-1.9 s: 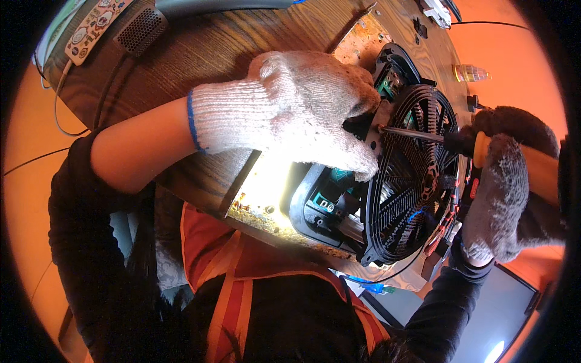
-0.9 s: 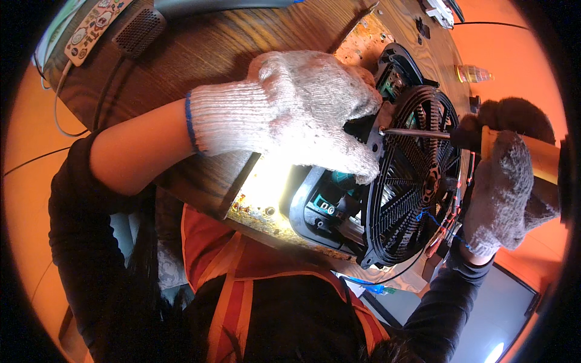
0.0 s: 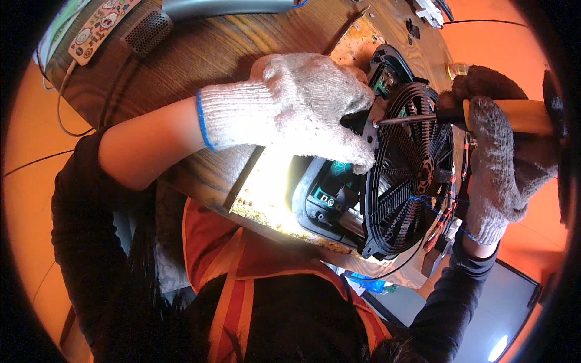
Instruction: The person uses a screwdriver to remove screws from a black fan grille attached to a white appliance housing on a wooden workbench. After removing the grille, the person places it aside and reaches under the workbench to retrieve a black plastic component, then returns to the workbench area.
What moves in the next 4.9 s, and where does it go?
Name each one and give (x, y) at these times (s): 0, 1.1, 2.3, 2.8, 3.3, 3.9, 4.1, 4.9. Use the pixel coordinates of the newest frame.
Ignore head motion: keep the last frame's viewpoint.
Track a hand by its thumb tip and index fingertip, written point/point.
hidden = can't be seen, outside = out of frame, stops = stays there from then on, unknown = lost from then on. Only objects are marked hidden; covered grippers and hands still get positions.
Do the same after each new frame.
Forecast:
yellow-handled screwdriver: (463, 115) (461, 133) (478, 247) (467, 237) (449, 215) (388, 238) (385, 235) (455, 241)
left hand: (357, 162)/(331, 118) (349, 151)/(341, 111) (305, 238)/(269, 93) (327, 238)/(384, 213) (382, 248)/(434, 209) (404, 188)/(428, 165) (405, 193)/(422, 165) (412, 186)/(433, 174)
right hand: (482, 104)/(483, 80) (471, 150)/(537, 108) (478, 247)/(488, 244) (478, 246)/(486, 241) (461, 221)/(469, 214) (384, 251)/(388, 227) (382, 245)/(389, 223) (447, 248)/(467, 220)

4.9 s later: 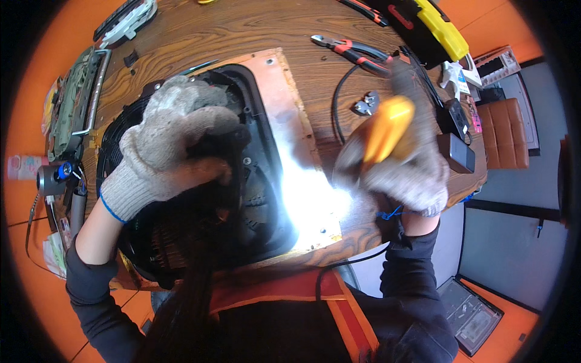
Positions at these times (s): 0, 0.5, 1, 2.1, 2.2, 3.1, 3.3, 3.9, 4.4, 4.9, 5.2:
yellow-handled screwdriver: (379, 141) (422, 88) (424, 90) (430, 93) (431, 92) (427, 94) (426, 94) (435, 92) (443, 76) (320, 96) (325, 86)
small silver screw: hidden hidden hidden (373, 88) (372, 86) (365, 88) (365, 89) (378, 83) (386, 78) (244, 137) (255, 134)
left hand: (215, 169)/(232, 120) (204, 83)/(213, 39) (341, 86)/(336, 75) (364, 102)/(358, 85) (364, 102)/(356, 84) (361, 99)/(347, 81) (364, 101)/(351, 85) (351, 97)/(359, 57) (202, 263)/(164, 211) (229, 276)/(199, 226) (225, 265)/(200, 230)
right hand: (369, 172)/(372, 80) (439, 86)/(443, 79) (441, 88)/(452, 86) (425, 89)/(475, 95) (425, 95)/(460, 87) (420, 107)/(435, 84) (421, 108)/(431, 83) (451, 100)/(465, 82) (457, 70)/(459, 62) (353, 86)/(366, 3) (318, 64)/outside

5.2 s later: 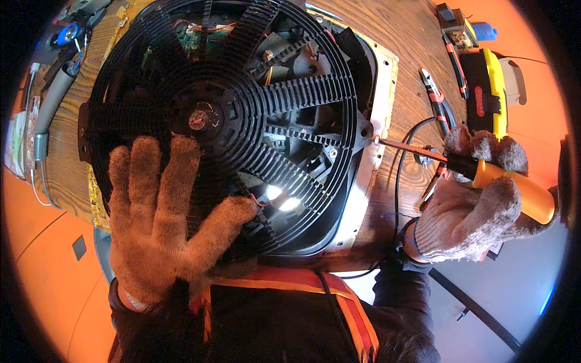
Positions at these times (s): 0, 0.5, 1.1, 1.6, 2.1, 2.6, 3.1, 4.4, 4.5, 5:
yellow-handled screwdriver: (474, 171) (469, 172) (463, 163) (459, 162) (464, 148) (464, 149) (463, 152) (451, 161) (454, 157) (462, 153)
small silver screw: (376, 140) (367, 135) (360, 134) (363, 133) (369, 132) (370, 132) (366, 132) (360, 137) (362, 134) (364, 133)
left hand: (232, 241)/(231, 197) (217, 219)/(228, 200) (223, 223)/(233, 198) (225, 216)/(229, 202) (226, 218)/(228, 201) (241, 230)/(228, 198) (234, 223)/(228, 201) (242, 232)/(239, 193) (242, 226)/(241, 189) (248, 234)/(244, 193)
right hand: (507, 186)/(553, 167) (504, 177)/(548, 147) (505, 176)/(534, 121) (479, 178)/(499, 114) (458, 176)/(471, 109) (469, 141)/(500, 107) (465, 155)/(521, 123) (444, 148)/(560, 169) (448, 146)/(549, 159) (473, 139)/(547, 141)

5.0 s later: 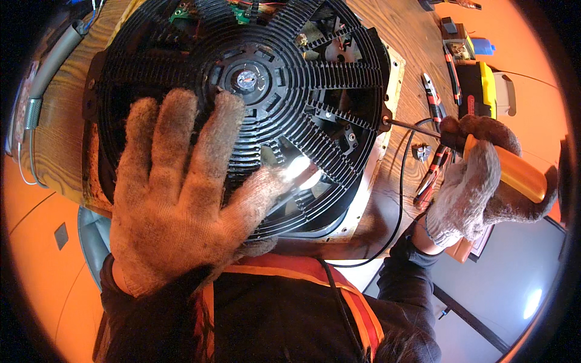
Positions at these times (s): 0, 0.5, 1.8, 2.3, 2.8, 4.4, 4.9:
yellow-handled screwdriver: (466, 145) (465, 146) (505, 165) (466, 172) (463, 178) (454, 168) (457, 172)
left hand: (259, 218)/(264, 171) (258, 202)/(260, 171) (239, 228)/(262, 171) (263, 211)/(288, 186) (373, 159)/(400, 137) (408, 145)/(406, 125) (401, 138)/(404, 124)
right hand: (478, 132)/(536, 141) (483, 156)/(484, 112) (514, 156)/(528, 163) (483, 182)/(482, 166) (462, 178)/(476, 183) (461, 169)/(484, 187) (466, 174)/(482, 186)

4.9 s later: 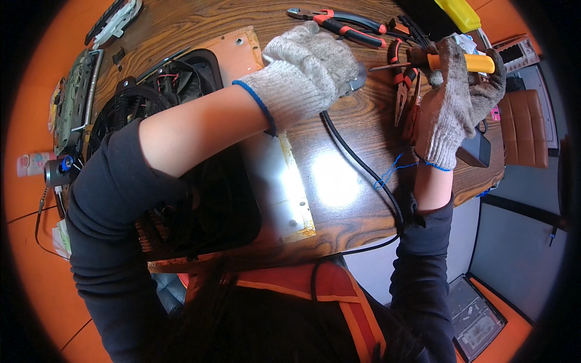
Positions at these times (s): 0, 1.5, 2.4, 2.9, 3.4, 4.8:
yellow-handled screwdriver: (429, 62) (377, 70) (419, 69) (423, 68) (424, 74) (478, 75)
left hand: (337, 84)/(329, 68) (328, 82)/(328, 61) (338, 86)/(334, 64) (340, 93)/(328, 72) (351, 96)/(334, 75) (380, 72)/(375, 48)
right hand: (436, 53)/(478, 51) (352, 87)/(367, 68) (458, 52)/(440, 48) (427, 73)/(432, 53) (433, 66)/(435, 51) (470, 80)/(476, 71)

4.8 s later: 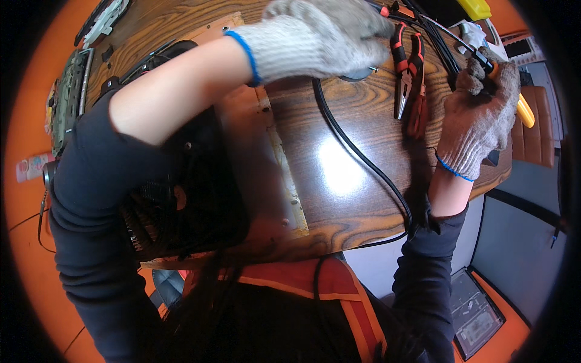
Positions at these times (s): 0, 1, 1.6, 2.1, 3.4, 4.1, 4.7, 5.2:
yellow-handled screwdriver: (490, 67) (442, 68) (429, 65) (462, 67) (492, 2) (147, 324) (192, 313) (198, 313)
small silver screw: hidden hidden hidden (380, 50) hidden (139, 238) (146, 267) (147, 268)
left hand: (383, 58)/(378, 32) (247, 31)/(262, 51) (253, 29)/(269, 49) (334, 79)/(332, 52) (79, 282)/(81, 280) (122, 280)/(124, 275) (136, 286)/(133, 266) (132, 277)/(132, 265)
right hand: (482, 71)/(488, 63) (439, 62)/(459, 48) (425, 55)/(449, 45) (450, 72)/(468, 62) unknown

